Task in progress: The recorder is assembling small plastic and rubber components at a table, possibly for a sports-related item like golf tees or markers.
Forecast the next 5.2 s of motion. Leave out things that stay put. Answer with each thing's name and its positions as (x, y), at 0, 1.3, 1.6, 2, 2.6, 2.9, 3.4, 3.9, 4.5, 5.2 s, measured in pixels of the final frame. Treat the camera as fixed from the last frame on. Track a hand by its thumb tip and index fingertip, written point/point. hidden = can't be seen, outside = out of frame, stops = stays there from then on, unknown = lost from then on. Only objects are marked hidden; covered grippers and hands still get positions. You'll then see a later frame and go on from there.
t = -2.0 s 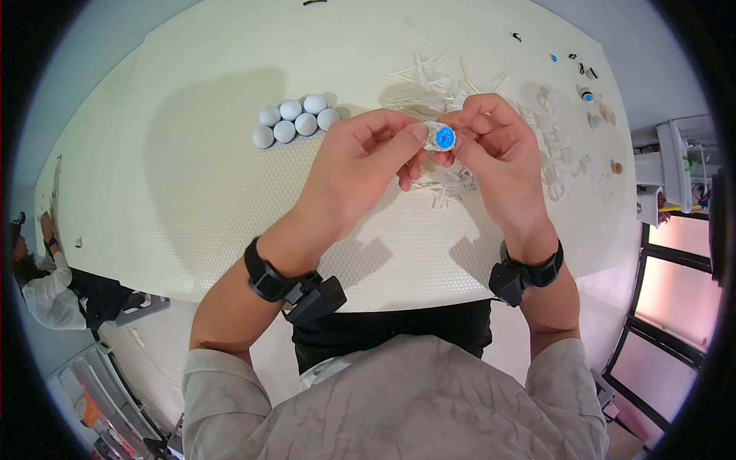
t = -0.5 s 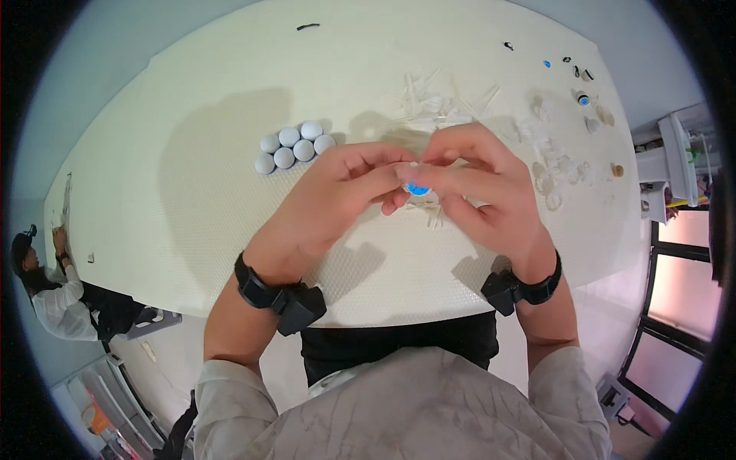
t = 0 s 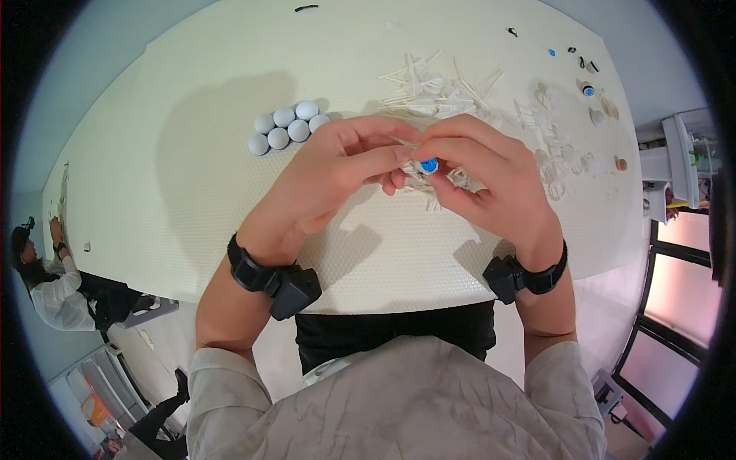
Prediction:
white frilled plastic piece with blue cap: (425, 166) (420, 142) (425, 138) (423, 152) (421, 168) (420, 177) (421, 174) (427, 127) (424, 138) (417, 136)
left hand: (403, 147)/(417, 147) (402, 146)/(411, 119) (413, 150)/(423, 124) (412, 156)/(421, 129) (409, 162)/(406, 149) (412, 166)/(403, 156) (417, 162)/(410, 157) (424, 152)/(415, 123) (406, 145)/(401, 130) (399, 144)/(397, 128)
right hand: (439, 168)/(423, 152) (426, 149)/(431, 130) (434, 142)/(437, 119) (440, 139)/(429, 130) (438, 169)/(428, 153) (434, 178)/(436, 163) (432, 176)/(441, 163) (435, 133)/(444, 131) (425, 150)/(435, 142) (421, 151)/(430, 140)

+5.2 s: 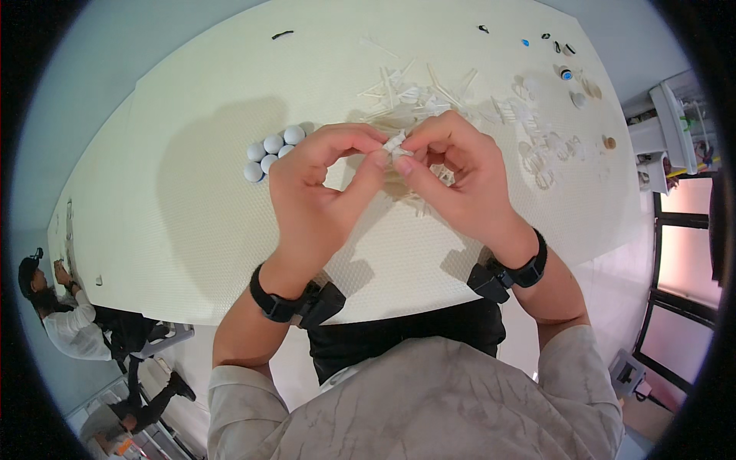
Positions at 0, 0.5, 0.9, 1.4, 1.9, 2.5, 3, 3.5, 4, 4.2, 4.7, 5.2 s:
white frilled plastic piece with blue cap: (396, 146) (393, 148) (394, 145) (401, 158) (405, 180) (403, 183) (407, 172) (410, 177) (411, 166) (411, 168) (410, 166) (411, 172)
left hand: (380, 155)/(376, 141) (377, 153)/(376, 142) (381, 157)/(377, 139) (374, 162)/(372, 151) (380, 171)/(379, 166) (383, 177)/(387, 169) (389, 172)/(391, 166) (395, 173)/(394, 170) (396, 179)/(390, 161) (394, 181)/(388, 163) (388, 177)/(384, 167) (388, 180)/(384, 169)
right hand: (401, 160)/(408, 148) (401, 166)/(410, 152) (405, 159)/(406, 142) (401, 171)/(401, 133) (408, 190)/(402, 157) (408, 196)/(400, 167) (410, 184)/(397, 150) (413, 188)/(397, 154) (418, 178)/(405, 144) (416, 178)/(402, 148) (417, 177)/(393, 148) (420, 181)/(400, 156)

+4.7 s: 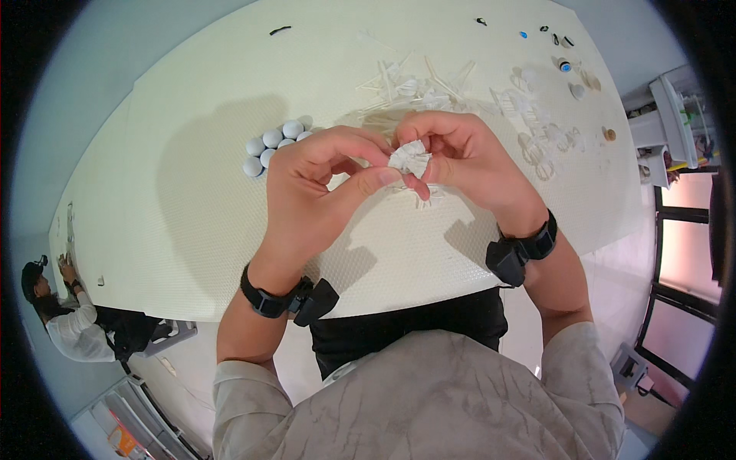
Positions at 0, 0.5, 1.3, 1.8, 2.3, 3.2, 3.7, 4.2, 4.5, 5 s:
white frilled plastic piece with blue cap: (409, 159) (410, 165) (401, 147) (397, 145) (400, 137) (394, 147) (388, 135) (391, 138) (386, 135) (381, 135)
left hand: (388, 170)/(384, 160) (388, 173)/(384, 162) (380, 162)/(379, 144) (368, 150)/(371, 145) (381, 155)/(380, 141) (382, 157)/(373, 149) (380, 154)/(368, 140) (374, 158)/(370, 143) (379, 151)/(370, 134) (371, 153)/(364, 135)
right hand: (417, 170)/(393, 141) (419, 174)/(399, 149) (405, 165)/(415, 136) (401, 159)/(410, 140) (407, 153)/(415, 135) (407, 155)/(409, 138) (403, 154)/(406, 132) (407, 153)/(412, 135) (407, 149)/(411, 133) (401, 157)/(405, 143)

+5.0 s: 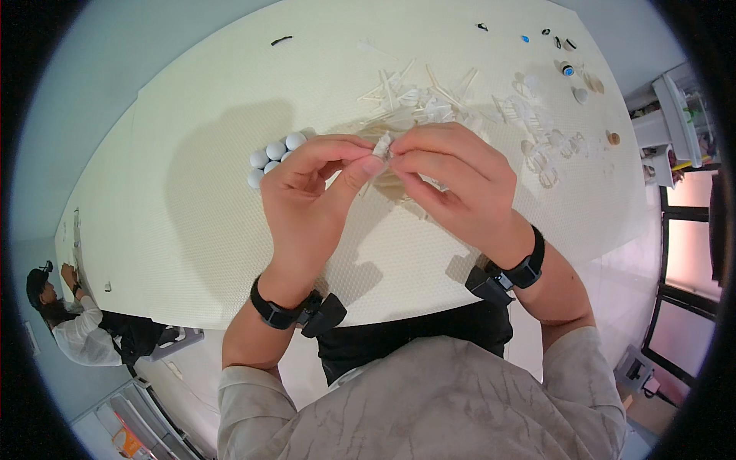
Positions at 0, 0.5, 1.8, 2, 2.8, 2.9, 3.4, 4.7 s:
white frilled plastic piece with blue cap: (383, 147) (385, 148) (400, 170) (398, 179) (449, 85) (445, 86) (643, 132) (611, 130)
left hand: (373, 165)/(367, 148) (370, 156)/(369, 146) (393, 186)/(388, 156) (384, 185)/(380, 165) (326, 138)/(330, 126) (326, 134)/(331, 123) (328, 114)/(331, 105) (324, 117)/(330, 108)
right hand: (404, 168)/(407, 155) (404, 168)/(408, 155) (417, 161)/(405, 145) (416, 168)/(401, 152) (439, 100)/(453, 74) (432, 96)/(447, 74) (637, 124)/(641, 115) (618, 128)/(621, 119)

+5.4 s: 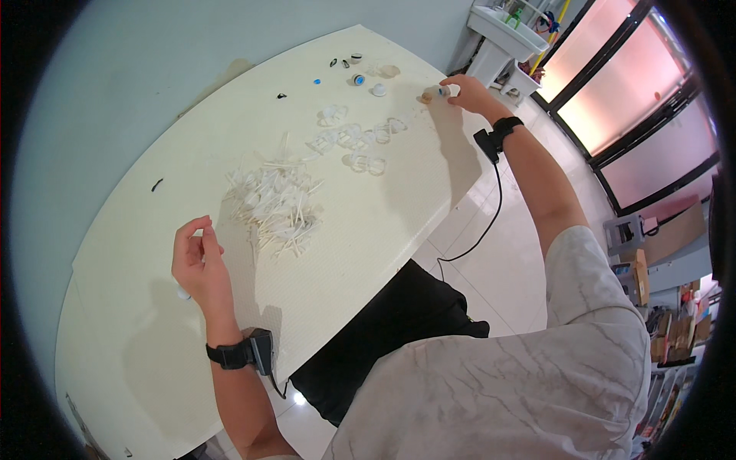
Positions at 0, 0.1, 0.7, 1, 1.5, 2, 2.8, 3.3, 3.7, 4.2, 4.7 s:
white frilled plastic piece with blue cap: (445, 91) (446, 93) (448, 101) (444, 95) (432, 80) (278, 224) (264, 228) (266, 226) (265, 230) (270, 239) (269, 242)
left hand: (206, 225)/(206, 217) (206, 226)/(206, 218) (204, 228)/(206, 219) (205, 225)/(205, 217) (207, 228)/(204, 216) (266, 243)/(267, 243) (256, 241)/(252, 243) (255, 247)/(251, 247) (254, 247)/(245, 228) (264, 259)/(253, 241) (271, 260)/(261, 247)
right hand: (448, 95)/(441, 80) (448, 94)/(443, 82) (449, 92)/(448, 90) (448, 92)/(446, 84) (438, 75)/(431, 71) (278, 204)/(261, 212) (273, 234)/(250, 218) (272, 228)/(251, 216) (275, 231)/(254, 219) (278, 241)/(266, 224) (284, 241)/(266, 225)

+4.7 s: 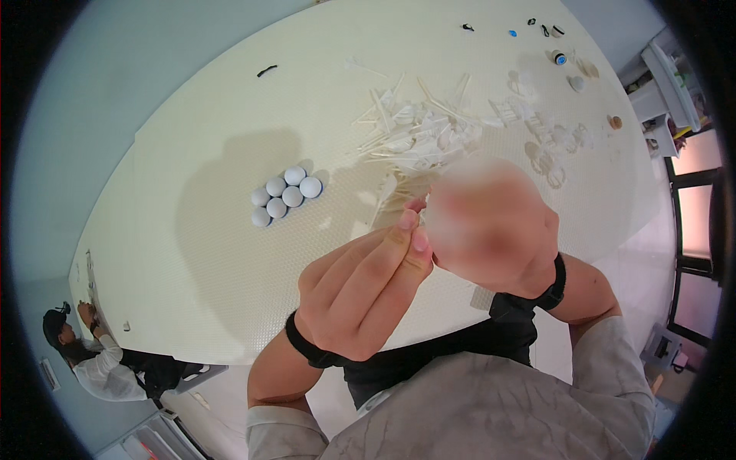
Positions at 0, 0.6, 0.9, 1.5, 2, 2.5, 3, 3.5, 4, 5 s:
white frilled plastic piece with blue cap: (424, 219) (441, 225) (424, 223) (411, 200) (409, 190) (407, 192) (416, 193) (417, 190) (433, 194) (429, 199)
left hand: (414, 240)/(416, 226) (413, 241)/(414, 227) (394, 228)/(393, 215) (391, 212)/(379, 186) (397, 214)/(383, 200) (388, 206)/(379, 194) (397, 214)/(387, 201) (403, 209)/(394, 195) (424, 217)/(411, 194) (402, 214)/(402, 194)
right hand: (437, 219)/(437, 200) (441, 215)/(444, 204) (434, 219)/(428, 208) (432, 213)/(425, 181) (432, 202)/(426, 178) (428, 203)/(422, 174) (424, 203)/(430, 181) (429, 199)/(434, 180) (442, 205)/(445, 174) (440, 200)/(429, 176)

